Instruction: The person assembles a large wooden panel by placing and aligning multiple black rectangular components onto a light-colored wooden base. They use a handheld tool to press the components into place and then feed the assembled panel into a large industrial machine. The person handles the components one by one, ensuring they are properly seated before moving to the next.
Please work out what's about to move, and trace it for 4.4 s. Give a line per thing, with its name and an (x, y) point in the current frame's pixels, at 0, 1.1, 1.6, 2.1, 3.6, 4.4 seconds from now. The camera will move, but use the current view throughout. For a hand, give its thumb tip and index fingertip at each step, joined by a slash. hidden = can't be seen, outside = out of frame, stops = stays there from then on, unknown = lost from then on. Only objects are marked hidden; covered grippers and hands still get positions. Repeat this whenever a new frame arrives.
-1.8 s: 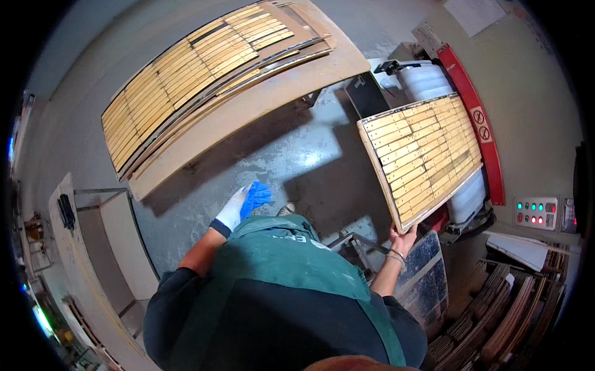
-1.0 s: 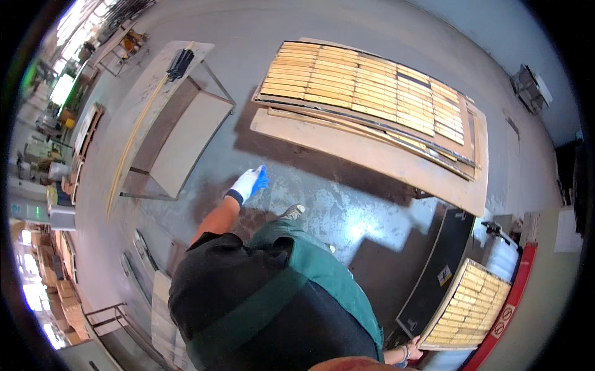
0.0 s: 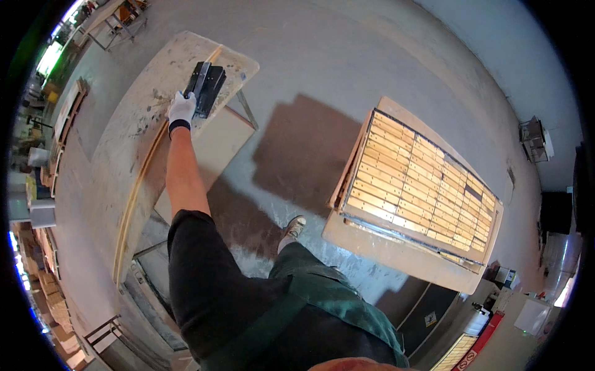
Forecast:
tray of wooden slats with black inserts: (420, 181) (420, 181) (420, 181) (420, 181) (417, 205) (424, 206)
single black strip: (193, 81) (446, 200) (480, 287) (483, 257) (489, 248) (489, 248)
left hand: (192, 93)/(179, 95) (384, 175)/(384, 178) (443, 274)/(445, 265) (432, 265)/(429, 260) (360, 98)/(348, 107) (349, 102)/(334, 105)
right hand: (402, 336)/(395, 339) (411, 252)/(401, 245) (456, 271)/(451, 275) (467, 241)/(464, 245) (462, 267)/(456, 272) (477, 258)/(476, 254)

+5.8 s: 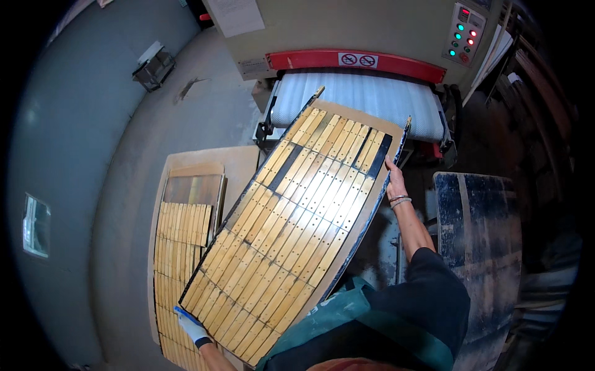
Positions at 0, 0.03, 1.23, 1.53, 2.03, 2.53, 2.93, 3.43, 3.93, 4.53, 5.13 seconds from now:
tray of wooden slats with black inserts: (293, 227) (290, 229) (245, 264) (233, 276) (237, 269) (238, 272) (240, 281) (266, 259) (279, 249) (294, 246) (282, 249)
left hand: (176, 305)/(182, 303) (175, 307)/(181, 304) (165, 295)/(185, 295) (173, 311)/(197, 314) (175, 303)/(198, 302) (177, 301)/(198, 300) (176, 302)/(198, 297) (185, 308)/(200, 308) (159, 324)/(166, 319) (159, 344)/(165, 338) (147, 370)/(150, 365)
right hand: (387, 155)/(381, 155) (386, 154)/(379, 154) (284, 358)/(272, 352) (304, 361)/(295, 353) (305, 349)/(298, 340) (308, 342)/(300, 334) (320, 333)/(313, 324) (327, 324)/(322, 314) (344, 312)/(334, 306) (354, 308)/(343, 298) (250, 313)/(242, 313)

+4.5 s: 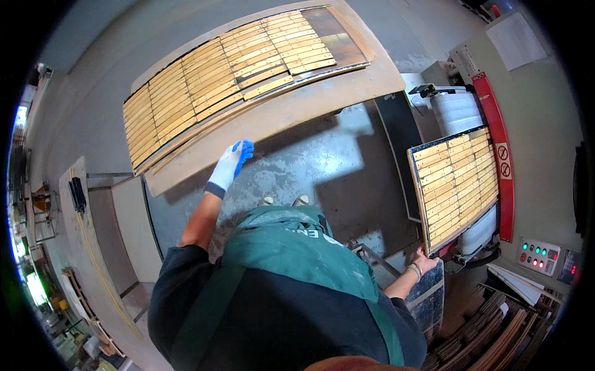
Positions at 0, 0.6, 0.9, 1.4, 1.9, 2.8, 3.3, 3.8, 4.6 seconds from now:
tray of wooden slats with metal base: (228, 76) (228, 76) (228, 76) (217, 97) (216, 92) (220, 100) (217, 92) (209, 87) (208, 88)
left hand: (243, 142)/(252, 144) (163, 159)/(172, 157) (118, 147)/(123, 152) (115, 133)/(122, 138) (111, 122)/(116, 133) (116, 131)/(121, 141) (125, 135)/(129, 143) (119, 127)/(124, 135) (117, 125)/(125, 128)
right hand: (440, 258)/(434, 246) (388, 199)/(379, 194) (363, 109)/(353, 109) (351, 86)/(342, 94) (348, 105)/(338, 106) (356, 101)/(352, 99) (359, 95)/(357, 93) (359, 100)/(355, 101) (352, 96)/(350, 100)

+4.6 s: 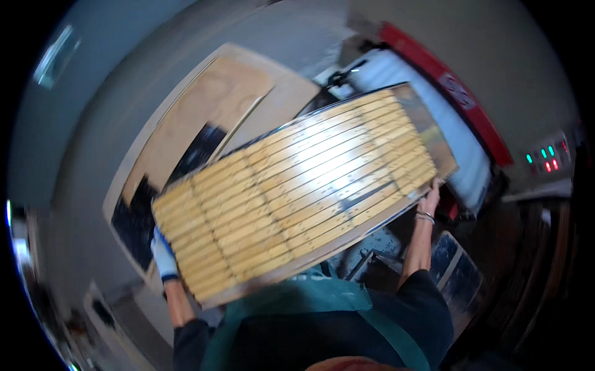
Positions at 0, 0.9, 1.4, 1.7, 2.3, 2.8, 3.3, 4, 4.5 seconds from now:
tray of wooden slats with metal base: (302, 190) (237, 233) (243, 228) (258, 223) (249, 223) (252, 224) (243, 227) (240, 227) (233, 231)
left hand: (157, 230)/(166, 226) (180, 241)/(194, 243) (184, 248)/(198, 255) (177, 243)/(193, 251) (180, 240)/(196, 249) (180, 238)/(195, 243) (181, 235)/(196, 241) (187, 236)/(202, 245) (171, 238)/(185, 242)
right hand: (436, 177)/(429, 174) (291, 298)/(276, 283) (279, 304)/(275, 295) (270, 300)/(263, 291) unknown

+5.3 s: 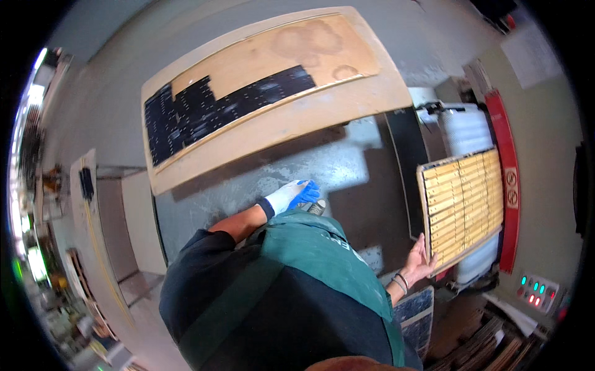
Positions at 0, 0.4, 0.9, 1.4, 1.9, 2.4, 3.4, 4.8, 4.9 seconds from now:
stack of black strips: (86, 183) (86, 183) (86, 183) (86, 183) (86, 183) (86, 183) (91, 172) (128, 114) (152, 86)
left hand: (309, 181)/(318, 190) (271, 193)/(281, 197) (203, 187)/(210, 186) (171, 110)/(169, 104) (181, 97)/(177, 90) (158, 100)/(154, 94) (108, 211)/(110, 210) (105, 192)/(108, 192) (103, 185)/(107, 186)
right hand: (435, 253)/(428, 239) (439, 248)/(431, 237) (425, 227)/(421, 219) (212, 106)/(214, 95) (206, 94)/(208, 86) (207, 89)/(203, 85) (71, 171)/(61, 188) (97, 118)/(87, 118) (118, 94)/(108, 90)

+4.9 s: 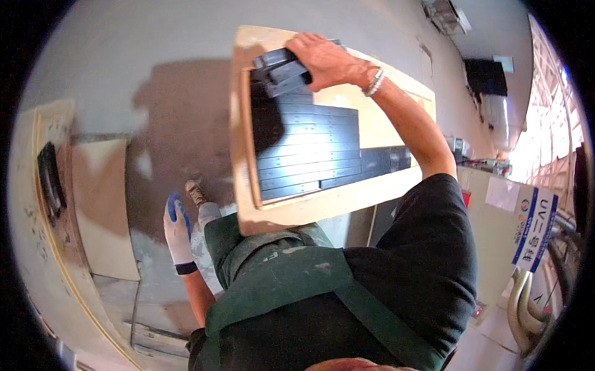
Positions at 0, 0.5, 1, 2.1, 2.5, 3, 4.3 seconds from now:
stack of black strips: (294, 69) (319, 89) (316, 94) (351, 145) (351, 141) (348, 124) (360, 119)
left hand: (180, 203)/(175, 197) (234, 183)/(219, 176) (240, 182)/(222, 177) (231, 182)/(215, 182) (228, 181)/(211, 182) (228, 185)/(209, 186) (235, 179)/(222, 181)
right hand: (306, 77)/(288, 50) (337, 102)/(336, 76) (334, 106)/(330, 79) (370, 152)/(367, 125) (372, 144)/(364, 119) (362, 123)/(364, 105) (359, 109)/(357, 99)

